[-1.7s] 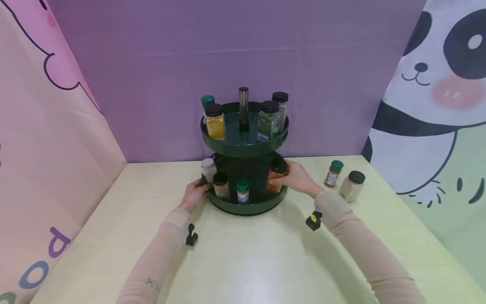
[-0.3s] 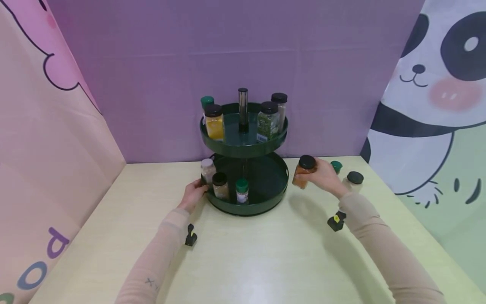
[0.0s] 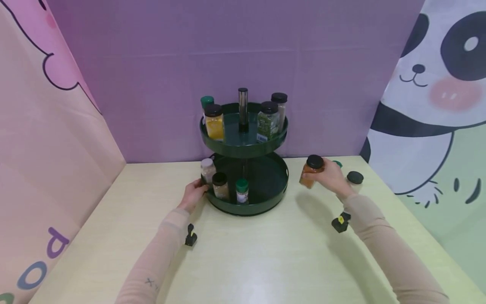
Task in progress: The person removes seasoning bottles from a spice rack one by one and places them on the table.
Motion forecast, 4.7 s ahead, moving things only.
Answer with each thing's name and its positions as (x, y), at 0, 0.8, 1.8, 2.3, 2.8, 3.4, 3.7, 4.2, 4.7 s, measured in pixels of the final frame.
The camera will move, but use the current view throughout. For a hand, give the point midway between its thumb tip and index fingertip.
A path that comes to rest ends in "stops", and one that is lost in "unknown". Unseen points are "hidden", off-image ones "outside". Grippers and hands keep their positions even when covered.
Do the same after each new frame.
orange spice jar with black lid: (311, 171) (318, 177) (320, 184) stops
right hand: (307, 170) (318, 175) (320, 181) (320, 182) (320, 183) (320, 183) (319, 183) (326, 175) (311, 166)

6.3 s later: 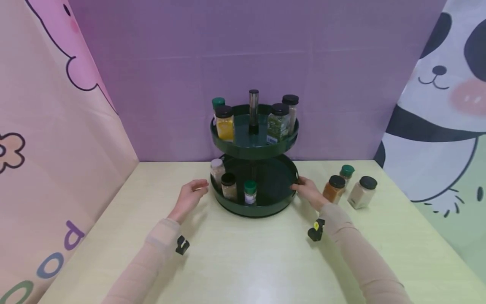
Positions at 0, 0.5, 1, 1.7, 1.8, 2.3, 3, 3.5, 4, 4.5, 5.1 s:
pale seasoning bottle with white cap: (218, 171) (218, 171) (218, 171) (219, 170) (219, 170) (220, 170) (220, 167) (218, 165) (215, 163) (209, 163) (200, 164)
left hand: (208, 183) (208, 171) (215, 167) (220, 170) (220, 169) (221, 169) (222, 166) (220, 167) (219, 162) (213, 160) (203, 160)

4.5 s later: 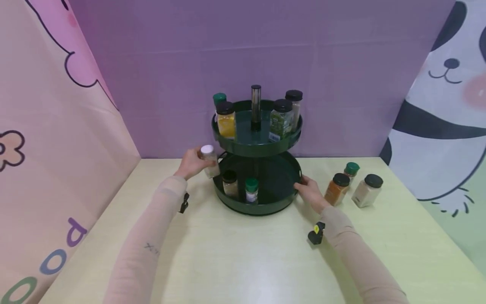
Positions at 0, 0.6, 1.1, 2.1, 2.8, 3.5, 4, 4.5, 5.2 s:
pale seasoning bottle with white cap: (210, 160) (201, 161) (194, 165) (184, 171) (180, 176) (177, 179) stops
left hand: (214, 158) (204, 157) (198, 161) (187, 168) (182, 172) (178, 175) (177, 176) (177, 176) (177, 171)

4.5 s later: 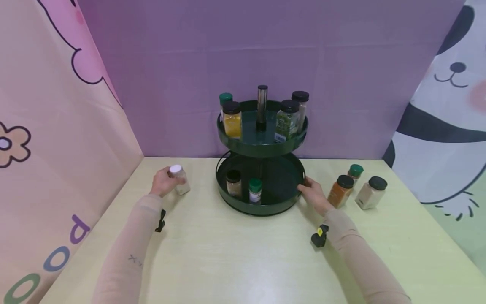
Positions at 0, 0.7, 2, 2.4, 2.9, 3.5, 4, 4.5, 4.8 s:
left hand: (181, 175) (180, 169) (229, 172) (236, 176) (239, 181) (239, 182) (239, 182) (238, 181) (239, 178)

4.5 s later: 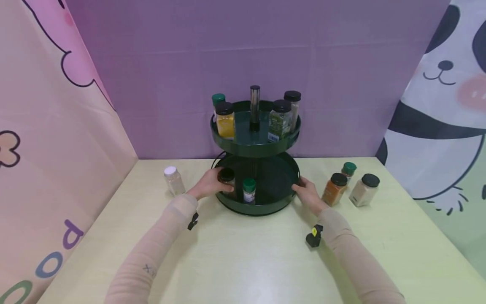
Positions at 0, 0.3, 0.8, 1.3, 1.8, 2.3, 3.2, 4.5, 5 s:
brown spice jar with black lid: (228, 182) (228, 179) (226, 175) (223, 174) (217, 173) (212, 175) (201, 180) (186, 192) (182, 195)
left hand: (233, 181) (233, 178) (232, 174) (229, 171) (223, 171) (218, 172) (206, 178) (190, 189) (185, 190)

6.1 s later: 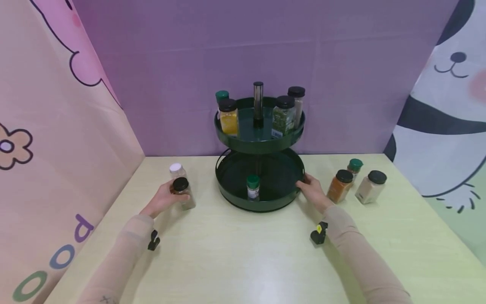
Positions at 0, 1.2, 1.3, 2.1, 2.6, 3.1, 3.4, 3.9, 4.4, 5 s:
small white bottle with green cap: (253, 187) (253, 187) (253, 187) (253, 187) (253, 187) (253, 187) (252, 187) (252, 187) (249, 183) (236, 176)
left hand: (188, 188) (204, 171) (211, 172) (251, 182) (257, 185) (256, 187) (256, 187) (256, 186) (252, 181) (239, 173)

